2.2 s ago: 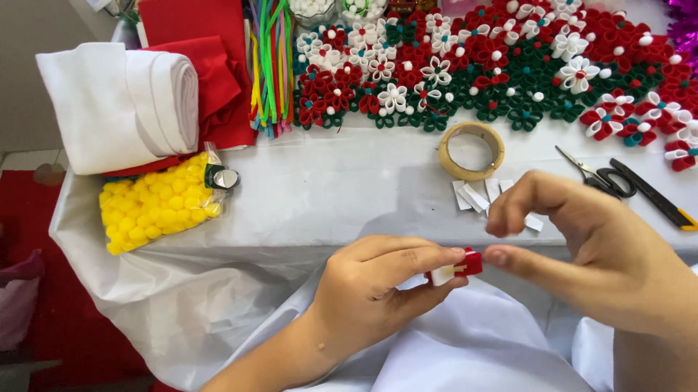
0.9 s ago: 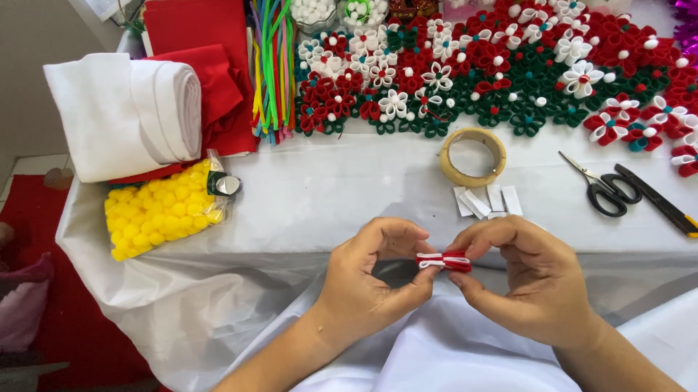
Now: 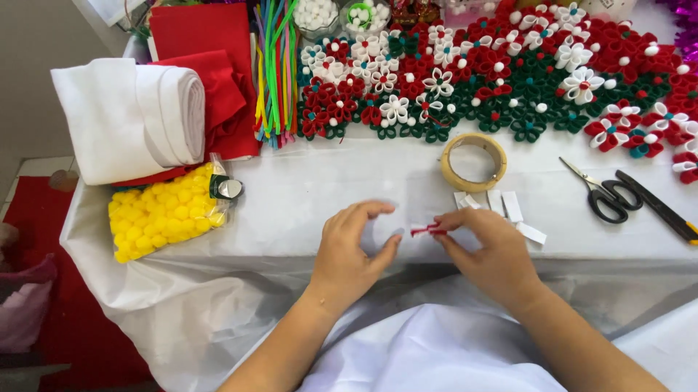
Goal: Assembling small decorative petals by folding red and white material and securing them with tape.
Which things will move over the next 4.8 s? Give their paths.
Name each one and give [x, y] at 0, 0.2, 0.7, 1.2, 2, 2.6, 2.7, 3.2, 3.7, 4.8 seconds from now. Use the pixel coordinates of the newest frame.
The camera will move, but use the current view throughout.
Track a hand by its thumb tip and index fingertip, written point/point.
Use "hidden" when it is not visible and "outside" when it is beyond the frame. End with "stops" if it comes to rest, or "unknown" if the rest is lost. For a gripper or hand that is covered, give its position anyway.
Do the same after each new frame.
left hand: [396, 238]/[391, 211] [396, 242]/[398, 230] [403, 241]/[417, 222] [411, 242]/[436, 207] [415, 241]/[424, 222] [419, 237]/[421, 228] [420, 237]/[420, 229] [415, 238]/[418, 208] [412, 238]/[411, 223] [431, 266]/[427, 207]
right hand: [440, 233]/[443, 225] [452, 242]/[454, 226] [436, 262]/[443, 228] [441, 251]/[441, 220] [442, 242]/[446, 217] [437, 245]/[433, 219] [437, 244]/[432, 218] [436, 244]/[439, 222] [449, 247]/[439, 221] [438, 256]/[430, 217]

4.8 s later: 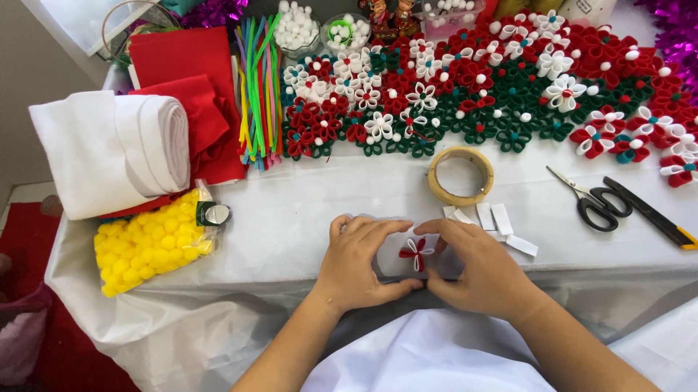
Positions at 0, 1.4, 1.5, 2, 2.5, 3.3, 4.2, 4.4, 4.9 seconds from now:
black-handled scissors: [588, 199] [588, 199] [588, 199] [588, 199] [588, 199] [571, 209] [456, 227] [430, 227] [415, 220]
left hand: [420, 285]/[412, 225] [415, 275]/[409, 242] [415, 275]/[409, 244] [418, 274]/[412, 240] [430, 278]/[407, 229] [428, 273]/[403, 223] [417, 270]/[407, 214] [418, 268]/[405, 213] [417, 263]/[403, 211]
right hand: [427, 272]/[417, 234] [428, 275]/[415, 239] [429, 275]/[415, 239] [424, 267]/[424, 246] [504, 223]/[502, 200] [590, 230]/[593, 207] [487, 234]/[471, 228] [462, 221]/[452, 226] [441, 218]/[437, 227]

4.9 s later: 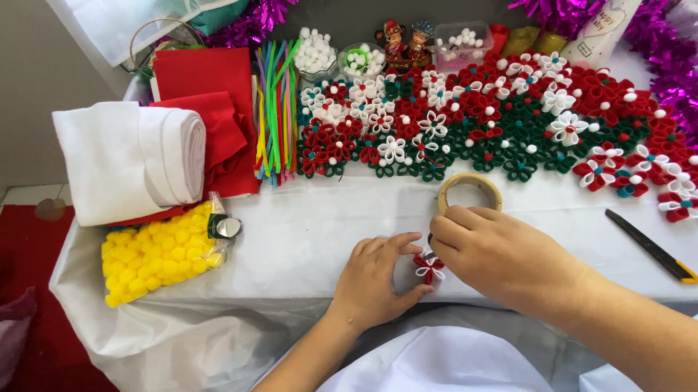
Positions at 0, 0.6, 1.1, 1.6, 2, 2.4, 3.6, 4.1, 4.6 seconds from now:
black-handled scissors: [432, 246] hidden hidden [481, 246] [497, 273] [487, 275] hidden [449, 263] [437, 238]
left hand: [430, 289]/[418, 236] [423, 285]/[419, 233] [423, 283]/[421, 232] [417, 268]/[418, 230] [426, 285]/[428, 246] [424, 282]/[427, 247] [419, 279]/[426, 245] [419, 278]/[426, 244] [429, 286]/[416, 239]
right hand: [457, 246]/[453, 254] [433, 262]/[433, 264] [437, 260]/[437, 262] [509, 231]/[497, 234] [512, 280]/[520, 268] [513, 280]/[518, 272] [480, 258]/[477, 265] [469, 248]/[467, 255] [446, 238]/[441, 250]

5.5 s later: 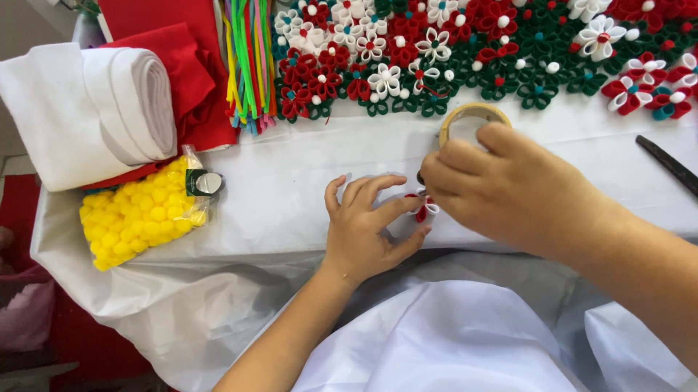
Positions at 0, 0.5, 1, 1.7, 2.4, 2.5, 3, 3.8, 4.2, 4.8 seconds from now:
black-handled scissors: [422, 183] [455, 181] [477, 190] [446, 199] [461, 196] [462, 196] [473, 194] hidden hidden [434, 193]
right hand: [452, 175]/[453, 185] [483, 143]/[488, 169] [517, 153]/[515, 184] [478, 168]/[476, 190] [475, 170]/[469, 190] [480, 170]/[473, 194] [534, 178]/[519, 195] [474, 184]/[467, 197] [470, 185]/[461, 194] [473, 165]/[463, 192]

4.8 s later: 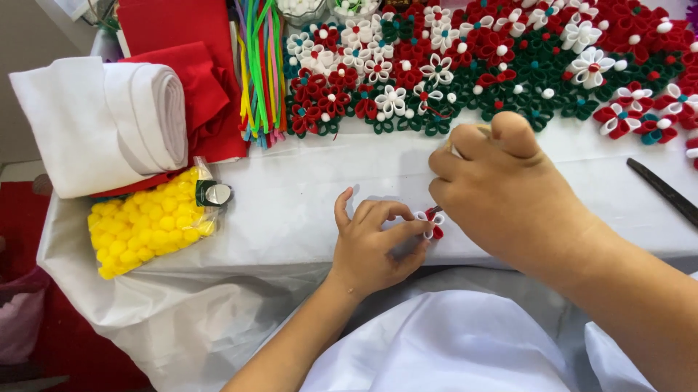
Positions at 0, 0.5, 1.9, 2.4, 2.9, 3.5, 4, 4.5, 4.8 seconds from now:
black-handled scissors: [437, 208] hidden hidden hidden [449, 205] [465, 234] [448, 232] [473, 225] [488, 221]
left hand: [425, 233]/[425, 229] [423, 235]/[427, 227] [422, 235]/[411, 201] [421, 238]/[411, 201] [431, 249]/[417, 199] [423, 253]/[422, 200] stops
right hand: [474, 182]/[465, 208] [450, 188]/[447, 208] [452, 185]/[451, 204] [442, 195]/[440, 203] [487, 174]/[481, 196] [504, 222]/[503, 237] [494, 220]/[487, 239] [474, 220]/[461, 223] [477, 220]/[467, 229]

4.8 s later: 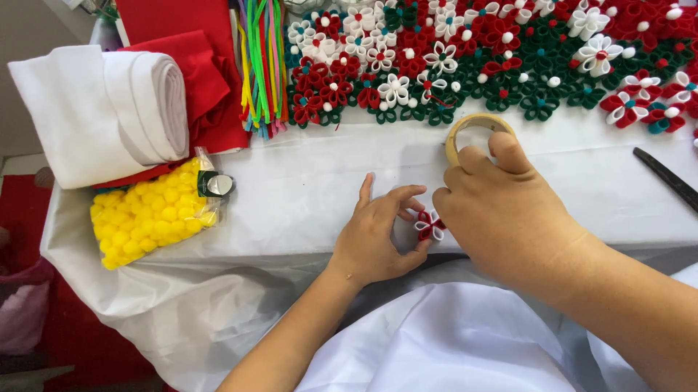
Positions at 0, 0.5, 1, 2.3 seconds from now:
black-handled scissors: [491, 212] [517, 205] [594, 196] [584, 173]
left hand: [427, 243]/[424, 191] [435, 260]/[428, 188] [449, 251]/[434, 190] [453, 251]/[429, 172]
right hand: [479, 211]/[470, 221] [540, 210]/[547, 194] [590, 207]/[637, 228] [584, 185]/[617, 203]

